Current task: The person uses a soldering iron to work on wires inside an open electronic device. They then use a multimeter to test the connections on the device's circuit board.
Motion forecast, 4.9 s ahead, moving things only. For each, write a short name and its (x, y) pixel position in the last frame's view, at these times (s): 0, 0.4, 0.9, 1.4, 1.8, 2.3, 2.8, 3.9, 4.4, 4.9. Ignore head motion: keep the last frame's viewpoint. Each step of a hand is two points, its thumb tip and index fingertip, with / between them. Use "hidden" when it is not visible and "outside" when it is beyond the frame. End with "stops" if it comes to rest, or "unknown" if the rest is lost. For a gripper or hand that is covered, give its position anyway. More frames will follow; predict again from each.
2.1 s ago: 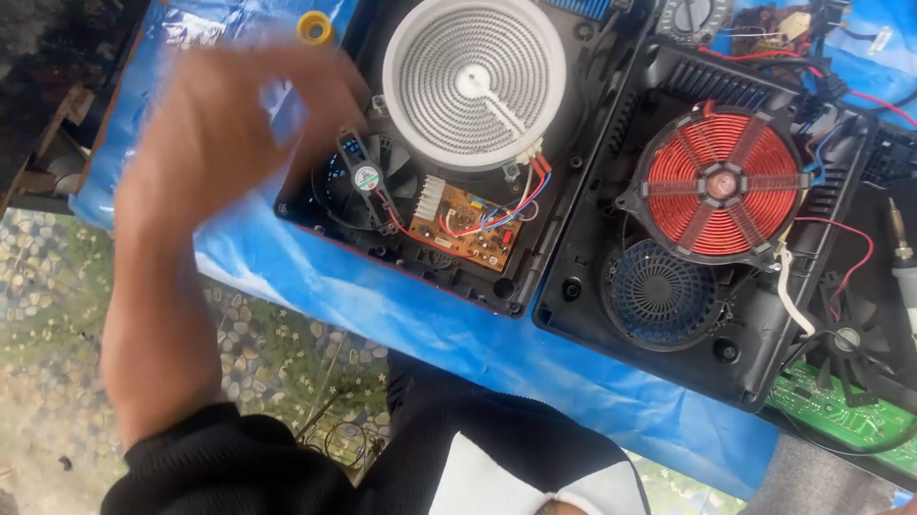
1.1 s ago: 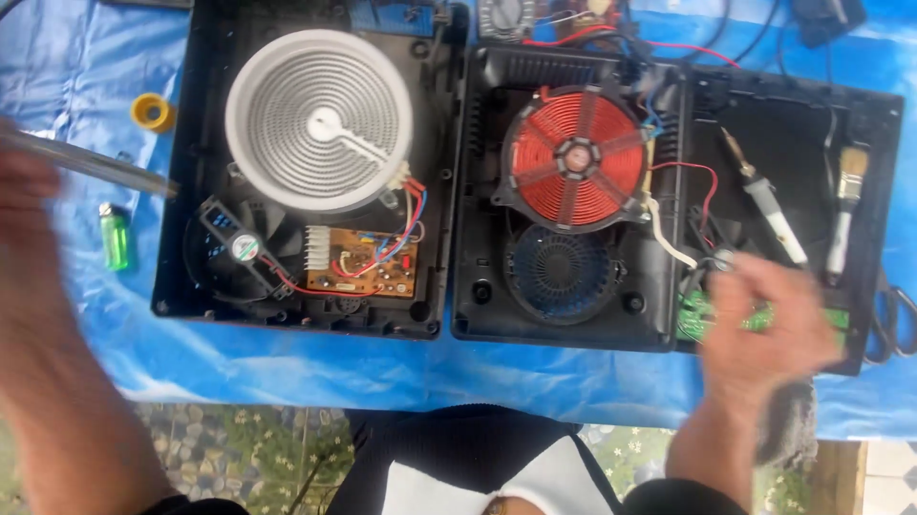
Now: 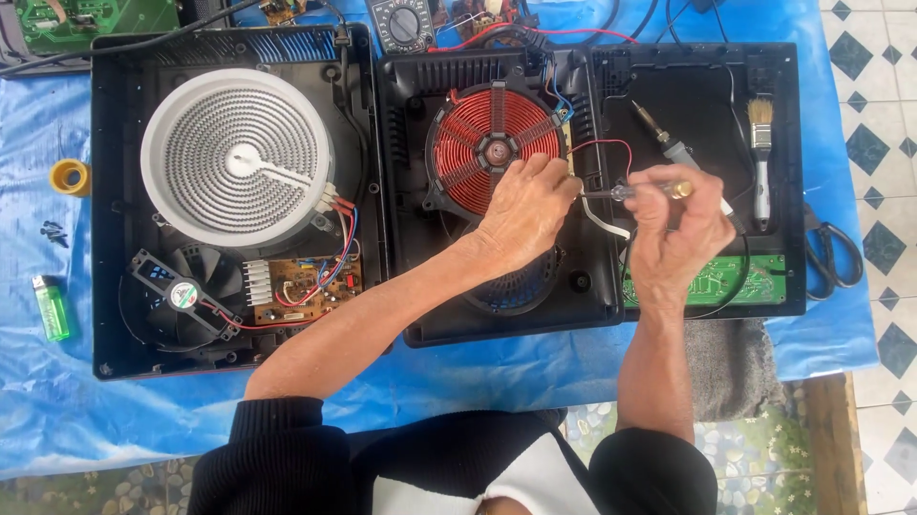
clear-handled tester screwdriver with brass cap: (638, 192) (627, 193) (631, 192) (632, 193) (633, 195) (614, 180) (611, 174) (612, 170) (614, 170) (622, 164)
left hand: (558, 205)/(573, 189) (567, 202)/(568, 197) (575, 194)/(563, 203) (579, 197)/(567, 207) (579, 199)/(571, 207) (571, 203)/(565, 202) (571, 199)/(567, 200) (609, 189)/(593, 183) stops
right hand: (650, 183)/(656, 173) (636, 181)/(646, 177) (639, 179)/(649, 176) (647, 176)/(658, 177) (643, 178)/(659, 181) (611, 163)/(622, 145) (612, 158)/(605, 132) (601, 161)/(633, 147) (603, 168)/(639, 147) (618, 165)/(625, 132)

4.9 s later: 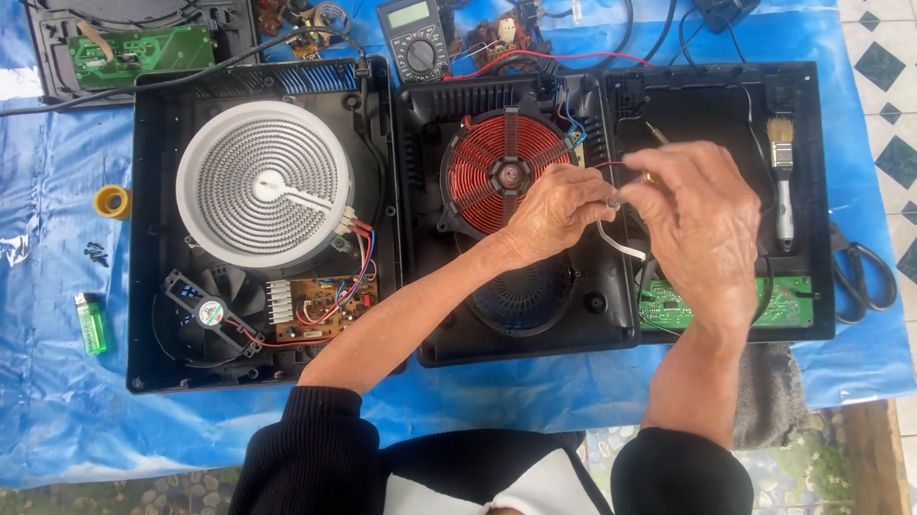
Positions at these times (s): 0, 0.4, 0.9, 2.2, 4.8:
clear-handled tester screwdriver with brass cap: (628, 190) (629, 202) (616, 201) (609, 194) hidden
left hand: (621, 209)/(604, 210) (627, 211)/(607, 207) (612, 216)/(597, 210) (612, 209)/(589, 215) (95, 231)/(87, 247)
right hand: (623, 191)/(632, 158) (614, 187)/(658, 180) (601, 197)/(643, 176) (610, 182)/(607, 159) unknown

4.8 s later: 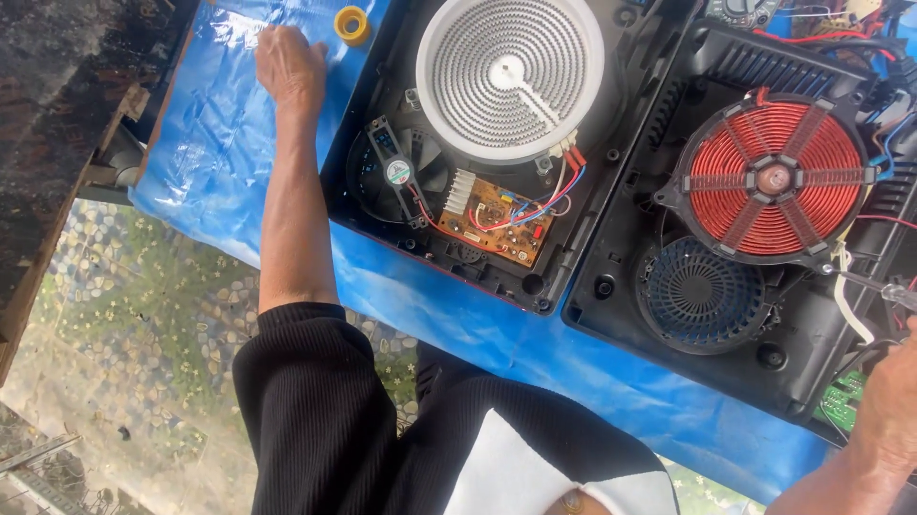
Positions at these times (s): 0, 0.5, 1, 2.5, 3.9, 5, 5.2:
clear-handled tester screwdriver with brass cap: hidden (886, 296) (883, 293) (915, 304) outside outside outside
left hand: (318, 43)/(307, 56) (291, 47)/(299, 56) (311, 64)/(297, 60) (314, 55)/(298, 46) (305, 51)/(313, 41) outside (479, 57)/(484, 57)

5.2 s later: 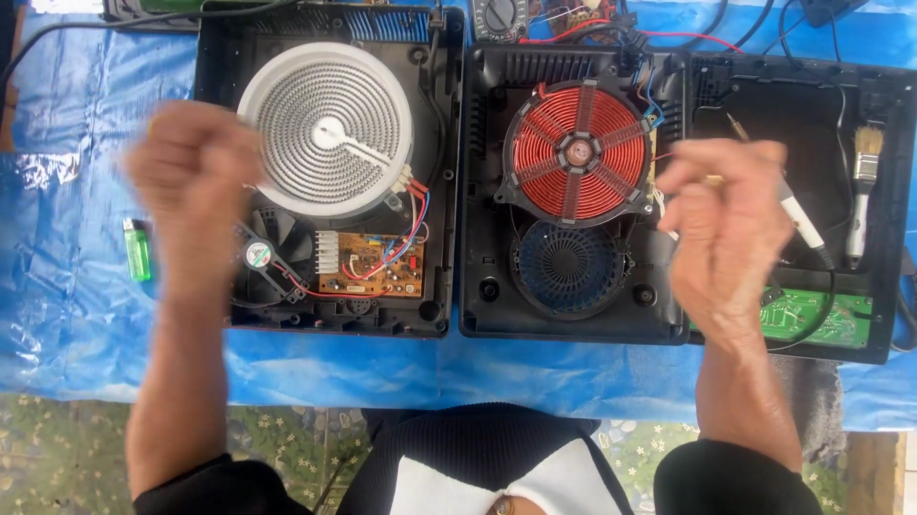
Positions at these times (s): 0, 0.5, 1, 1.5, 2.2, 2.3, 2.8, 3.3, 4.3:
clear-handled tester screwdriver with brass cap: (695, 190) (541, 205) (527, 191) (520, 186) (512, 180) (508, 180) (585, 194) (589, 175) (593, 172)
left hand: (246, 136)/(246, 137) (508, 195)/(505, 204) (483, 204)/(486, 203) (475, 221)/(471, 221) stops
right hand: (706, 176)/(688, 152) (500, 211)/(510, 192) (506, 200)/(508, 196) (500, 194)/(502, 190) (500, 192)/(506, 193) (501, 192)/(508, 194) (502, 197)/(512, 192) (501, 198)/(511, 194) (498, 190)/(512, 188)

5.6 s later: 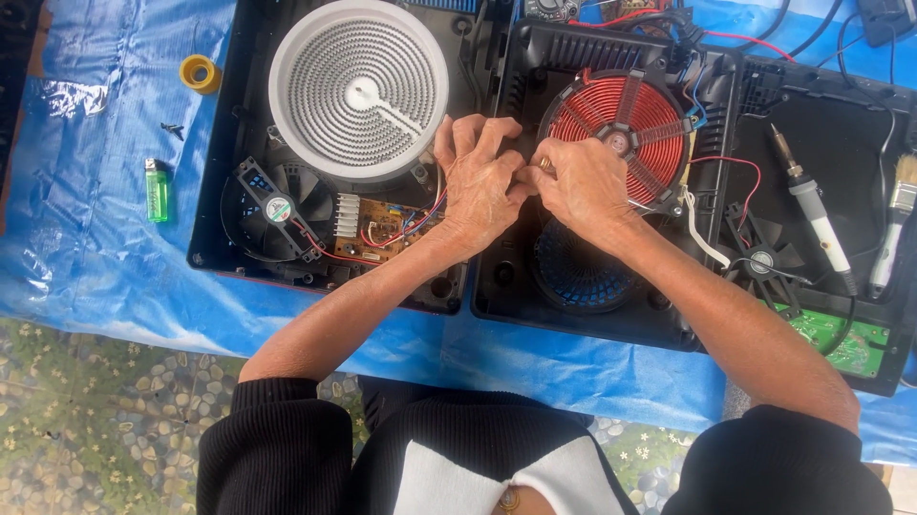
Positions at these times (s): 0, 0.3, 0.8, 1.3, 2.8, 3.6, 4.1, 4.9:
clear-handled tester screwdriver with brass cap: (545, 166) (542, 162) (551, 168) (551, 170) (549, 168) (538, 154) (552, 128) (551, 149)
left hand: (526, 188)/(512, 177) (528, 187)/(512, 177) (534, 182)/(515, 175) (531, 190)/(519, 179) (535, 165)/(522, 177) (542, 174)/(532, 176) stops
right hand: (530, 172)/(534, 171) (536, 170)/(540, 168) (536, 174)/(534, 173) (536, 175)/(539, 172) (547, 167)/(544, 151) (532, 158)/(523, 132) (534, 125)/(537, 86) (543, 134)/(540, 125)

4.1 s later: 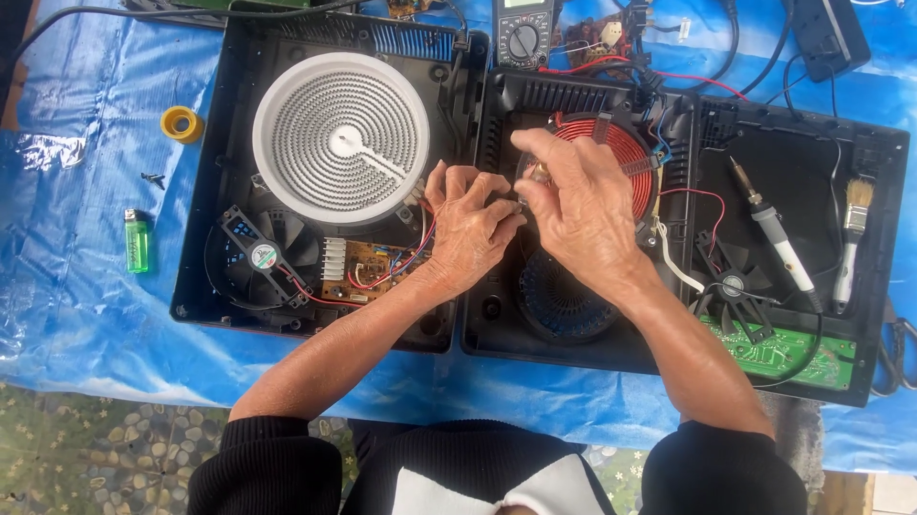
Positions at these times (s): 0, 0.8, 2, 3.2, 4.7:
clear-handled tester screwdriver with brass cap: (532, 179) (532, 198) (540, 197) (548, 182) (554, 186)
left hand: (525, 216)/(512, 215) (521, 214)/(512, 214) (520, 216)/(513, 214) (550, 206)/(531, 195) (546, 209)/(539, 200)
right hand: (514, 176)/(516, 141) (524, 184)/(521, 175) (529, 199)/(520, 193) (520, 186)/(535, 178) (530, 186)/(540, 177)

